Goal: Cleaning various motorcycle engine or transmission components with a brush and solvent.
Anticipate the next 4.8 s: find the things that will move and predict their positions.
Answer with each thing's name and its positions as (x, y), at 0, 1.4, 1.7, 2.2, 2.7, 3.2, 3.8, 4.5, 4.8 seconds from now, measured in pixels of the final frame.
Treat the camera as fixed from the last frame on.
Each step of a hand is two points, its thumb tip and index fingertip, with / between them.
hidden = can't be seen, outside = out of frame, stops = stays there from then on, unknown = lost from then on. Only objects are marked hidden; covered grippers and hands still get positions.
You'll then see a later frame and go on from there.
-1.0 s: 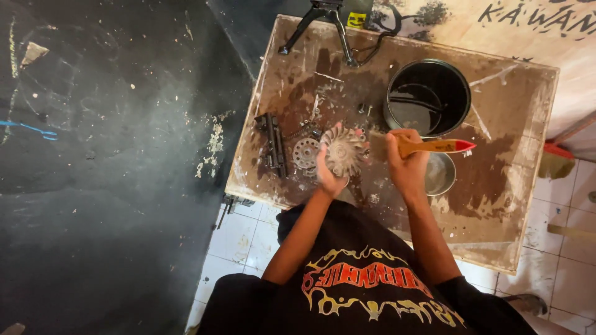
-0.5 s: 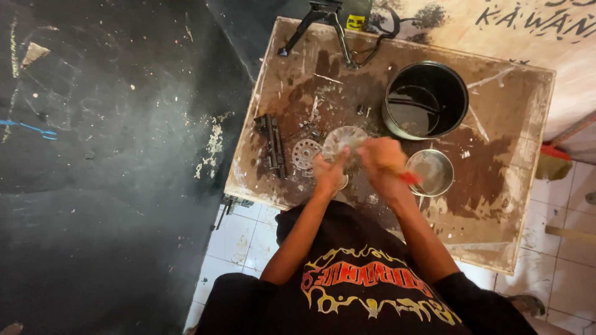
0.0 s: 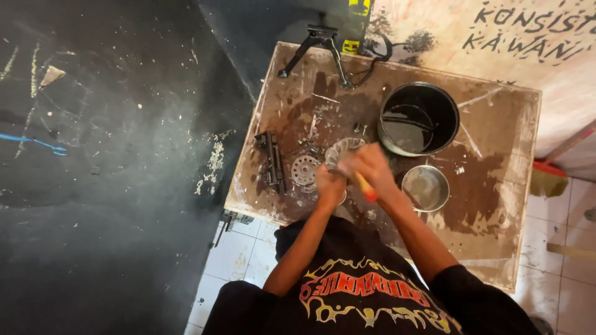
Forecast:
round finned metal pulley plate: (345, 156) (331, 167) (321, 170) (313, 177) (301, 172) (309, 178) (315, 169) (314, 165) (316, 161)
yellow paintbrush with red tip: (361, 181) (378, 155) (344, 175) (331, 195) (331, 197) (443, 184) (457, 196) (458, 199) (454, 200)
left hand: (347, 165)/(349, 166) (343, 157)/(354, 159) (345, 165)/(351, 166) (301, 182)/(314, 182) (299, 154)/(322, 158) (287, 156)/(321, 156) (301, 163)/(323, 146) (302, 157)/(307, 153) (303, 157)/(309, 151)
right hand: (346, 162)/(350, 153) (353, 157)/(352, 156) (330, 167)/(336, 164) (305, 192)/(308, 188) (299, 195)/(301, 191) (424, 183)/(432, 186) (424, 204)/(429, 200) (440, 191)/(447, 195) (444, 192)/(445, 200)

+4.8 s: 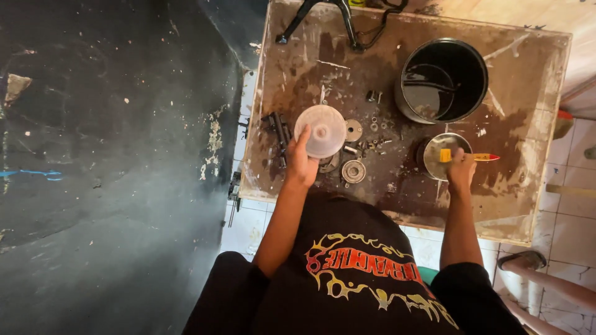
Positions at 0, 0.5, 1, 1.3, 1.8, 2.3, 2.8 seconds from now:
round finned metal pulley plate: (320, 131) (322, 133) (321, 132) (336, 127) (342, 125) (329, 129) (332, 126)
yellow paintbrush with red tip: (466, 156) (467, 156) (465, 156) (453, 158) stops
left hand: (306, 129)/(312, 121) (308, 130)/(315, 122) (307, 128)/(314, 120) (322, 124)/(329, 116) (326, 119)/(339, 113) (300, 119)/(327, 107) (302, 120)/(333, 109)
right hand: (455, 148)/(455, 155) (453, 153)/(453, 153) (455, 152)/(455, 157) (395, 142)/(397, 130) (356, 120)/(356, 109) (340, 130)/(338, 115) (336, 140)/(325, 125)

